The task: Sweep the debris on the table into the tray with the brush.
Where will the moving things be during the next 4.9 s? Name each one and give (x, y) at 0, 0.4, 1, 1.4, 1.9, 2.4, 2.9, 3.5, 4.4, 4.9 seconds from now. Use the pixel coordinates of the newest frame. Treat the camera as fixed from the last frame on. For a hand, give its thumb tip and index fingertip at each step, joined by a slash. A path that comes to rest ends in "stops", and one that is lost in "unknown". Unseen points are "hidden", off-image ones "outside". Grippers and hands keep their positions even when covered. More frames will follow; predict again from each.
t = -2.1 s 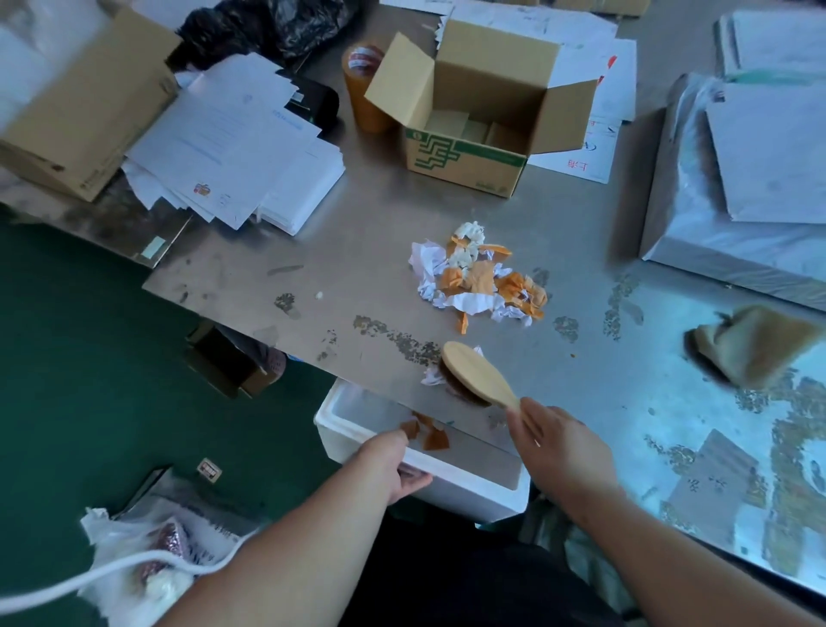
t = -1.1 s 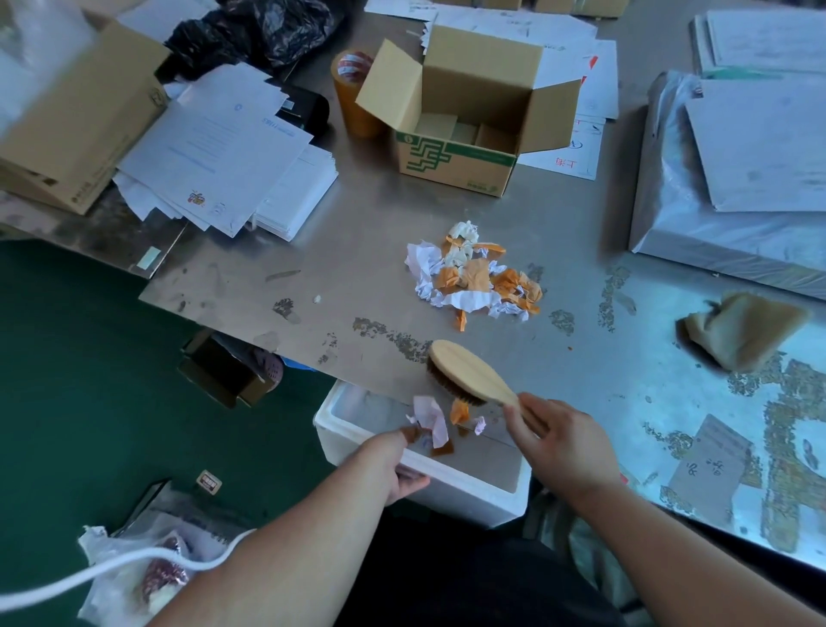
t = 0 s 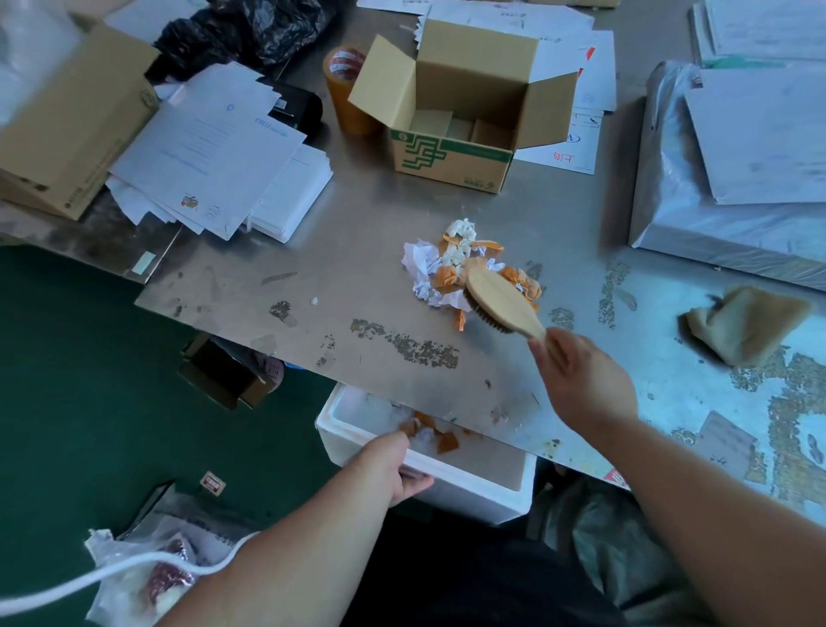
wooden brush: (511, 308) (482, 306) (470, 379) (451, 424) (450, 366) (420, 329) (396, 415) (462, 425) (525, 334) (496, 352)
white foam tray: (429, 454) (429, 453) (426, 453) (418, 460) (414, 461) (382, 454) (372, 456) (383, 461) (419, 457) (436, 456)
left hand: (421, 443)/(417, 461) (422, 443)/(417, 459) (420, 440)/(415, 457) (413, 443)/(409, 459) (397, 451)/(393, 465) (363, 448)/(359, 459) (371, 442)/(365, 462) (374, 454)/(371, 468) (414, 456)/(410, 471) (428, 457)/(426, 471)
right hand: (537, 340)/(556, 367) (506, 320)/(530, 348) (499, 397)/(527, 423) (480, 442)/(509, 458) (473, 391)/(492, 407) (453, 352)/(453, 352) (431, 438)/(433, 421) (483, 472)/(489, 459) (556, 371)/(553, 369) (532, 383)/(531, 380)

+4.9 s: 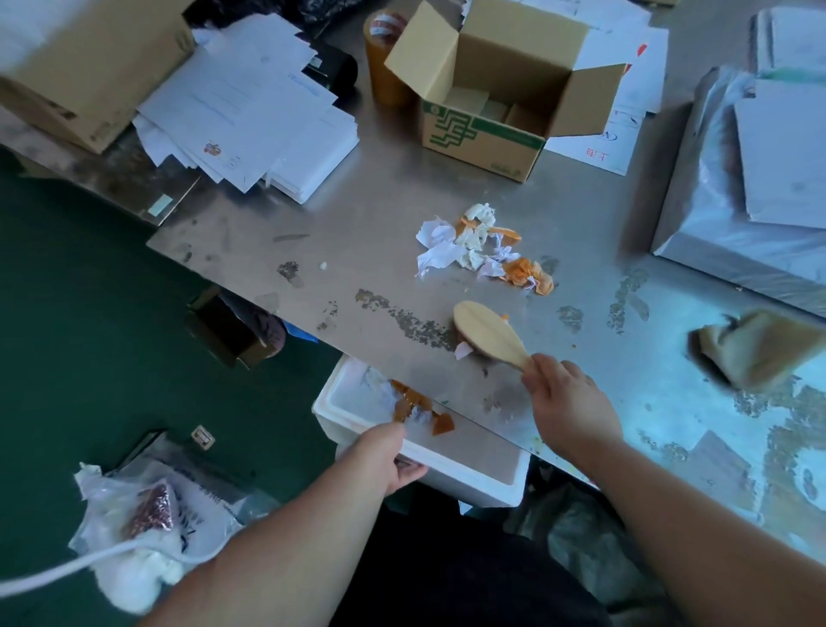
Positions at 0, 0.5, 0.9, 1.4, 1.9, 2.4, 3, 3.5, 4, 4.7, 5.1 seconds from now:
wooden brush: (498, 340) (489, 367) (536, 353) (449, 398) (556, 314) (588, 281) (524, 345) (460, 400) (521, 312) (434, 356) (416, 353)
white foam tray: (423, 436) (426, 435) (420, 438) (407, 444) (420, 441) (428, 439) (427, 440) (414, 443) (413, 442) (390, 427) (378, 426)
paper scraps and orange peel debris: (483, 252) (485, 250) (482, 248) (482, 248) (482, 248) (482, 248) (471, 250) (467, 251) (467, 251) (458, 240) (453, 238)
left hand: (416, 436)/(411, 450) (418, 432)/(418, 449) (412, 436)/(408, 451) (402, 438)/(397, 453) (417, 437)/(411, 450) (427, 428)/(421, 448) (422, 436)/(416, 449) (410, 437)/(402, 450) (398, 438)/(394, 448) (379, 420)/(373, 429) (364, 417)/(360, 426)
right hand: (530, 375)/(529, 373) (525, 401)/(522, 392) (562, 389)/(556, 395) (482, 422)/(481, 417) (572, 355)/(571, 363) (605, 316)/(600, 330) (553, 375)/(549, 371) (494, 424)/(494, 423) (539, 348)/(540, 352) (460, 379)/(464, 378) (442, 375)/(447, 375)

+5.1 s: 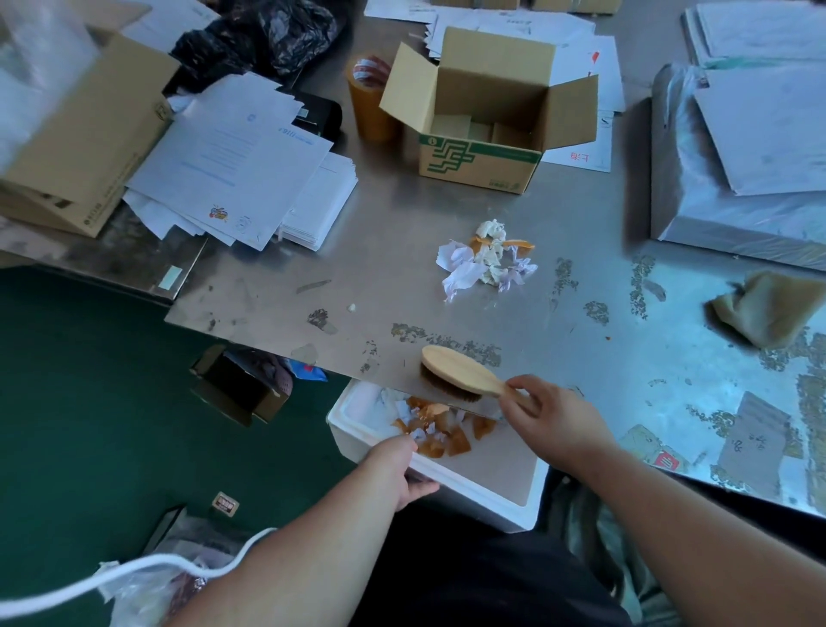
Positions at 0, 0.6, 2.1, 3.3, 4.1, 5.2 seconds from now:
wooden brush: (472, 376) (482, 272) (444, 364) (449, 374) (473, 267) (489, 343)
white foam tray: (439, 455) (427, 452) (413, 453) (423, 451) (431, 450) (440, 449)
left hand: (425, 449)/(420, 459) (408, 446)/(404, 458) (400, 448)/(396, 460) (409, 450)/(408, 462) (421, 444)/(414, 458) (432, 443)/(428, 460)
right hand: (506, 393)/(506, 392) (503, 300)/(511, 293) (470, 394)/(470, 393) (487, 390)/(478, 381) (503, 290)/(500, 279) (533, 364)/(519, 347)

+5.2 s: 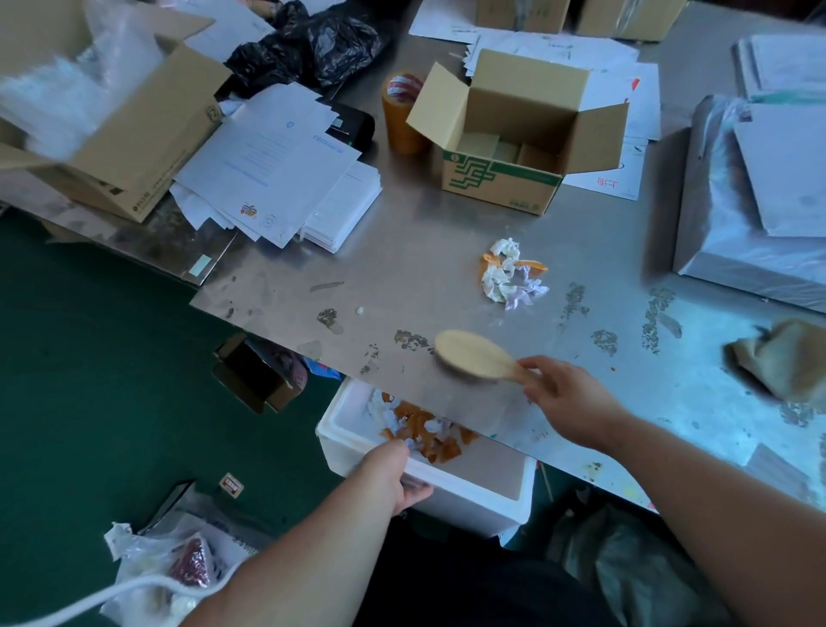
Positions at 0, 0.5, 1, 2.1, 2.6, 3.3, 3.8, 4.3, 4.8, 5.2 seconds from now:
wooden brush: (487, 359) (553, 293) (497, 369) (518, 335) (451, 416) (475, 415) (518, 285) (535, 240) (505, 311) (476, 386)
paper scraps and orange peel debris: (512, 274) (501, 275) (498, 286) (423, 427) (418, 432) (420, 428) (420, 429) (419, 432) (419, 429) (424, 424)
right hand: (528, 386)/(516, 367) (586, 330)/(576, 311) (537, 395)/(525, 374) (548, 363)/(541, 348) (490, 432)/(475, 413) (508, 441)/(499, 419) (547, 323)/(547, 305) (560, 262)/(555, 257) (537, 333)/(530, 333) (504, 419)/(501, 403)

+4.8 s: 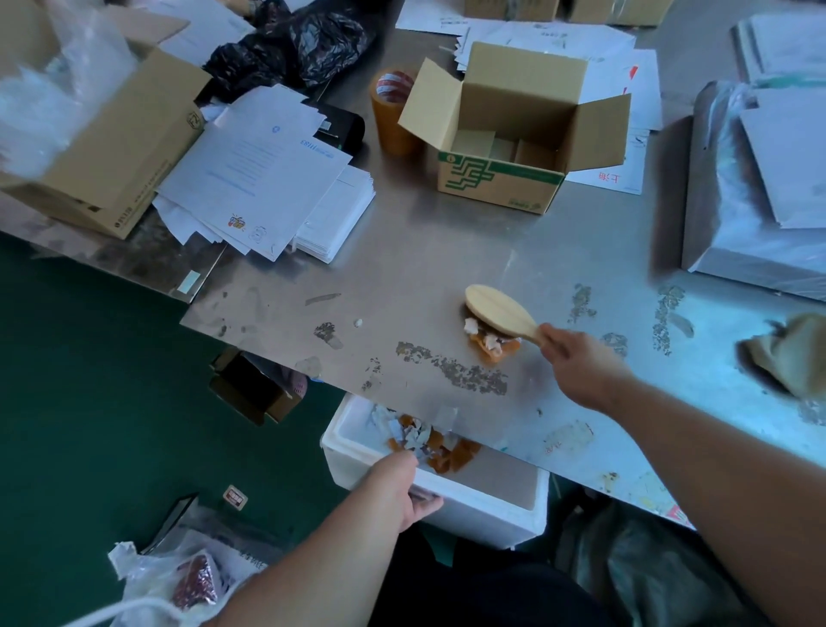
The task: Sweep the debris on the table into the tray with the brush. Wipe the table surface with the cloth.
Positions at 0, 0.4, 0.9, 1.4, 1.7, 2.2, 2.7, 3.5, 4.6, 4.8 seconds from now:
wooden brush: (510, 317) (483, 396) (490, 425) (640, 417) (675, 362) (671, 329) stops
white foam tray: (436, 472) (430, 477) (426, 483) (449, 482) (479, 479) (505, 475) (500, 483) (435, 459) (428, 455) (429, 455)
beige cloth: (790, 356) (790, 356) (790, 356) (790, 356) (790, 356) (809, 348) (822, 317) (611, 311) (444, 271) (428, 322)
small open cardboard box with green print: (511, 131) (511, 131) (511, 131) (511, 131) (511, 131) (511, 131) (511, 131) (511, 131) (470, 143) (471, 147)
paper scraps and orange peel debris: (425, 440) (427, 439) (427, 447) (443, 455) (472, 456) hidden hidden hidden hidden hidden
left hand: (430, 462)/(426, 480) (426, 466)/(422, 481) (422, 469)/(420, 486) (450, 478)/(442, 493) (478, 474)/(473, 491) (503, 467)/(506, 482) (489, 478)/(495, 490) (419, 447)/(419, 451) (412, 439)/(413, 440) (414, 441)/(414, 446)
right hand: (546, 341)/(537, 340) (515, 433)/(510, 415) (518, 476)/(511, 462) (629, 449)/(617, 464) (672, 409)/(691, 400) (815, 356)/outside (801, 332)/(809, 341) (598, 323)/(622, 317) (431, 290)/(428, 266) (422, 349)/(412, 315)

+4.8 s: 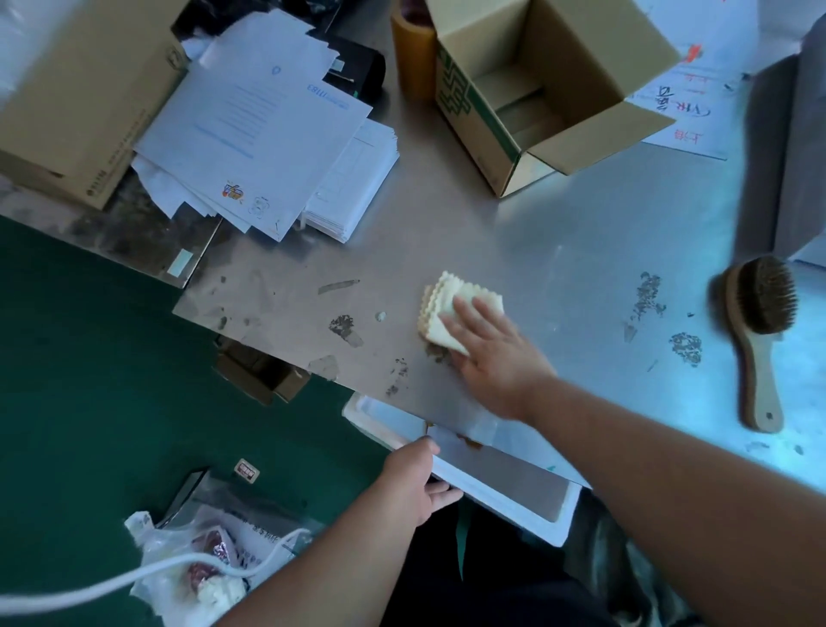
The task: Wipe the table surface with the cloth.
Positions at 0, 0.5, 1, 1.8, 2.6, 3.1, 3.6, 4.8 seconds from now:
white foam tray: (462, 468) (458, 475) (463, 472) (463, 475) (462, 483) (463, 486) (459, 484) (464, 492)
beige cloth: (458, 312) (493, 408) (703, 272) (507, 365) (637, 452) (758, 489) (638, 438) (736, 474)
paper scraps and orange peel debris: hidden (452, 441) (459, 441) (455, 446) (456, 449) (461, 455) stops
left hand: (445, 452)/(444, 456) (454, 463)/(455, 477) (450, 464)/(448, 474) (452, 464)/(452, 479) (463, 464)/(451, 482) (458, 479)/(450, 495) (454, 478)/(444, 494) (461, 477)/(454, 496)
right hand: (457, 350)/(445, 308) (506, 405)/(496, 435) (703, 287)/(699, 267) (499, 399)/(482, 358) (691, 457)/(667, 447) (743, 509)/(774, 484) (599, 454)/(629, 418) (774, 491)/(738, 468)

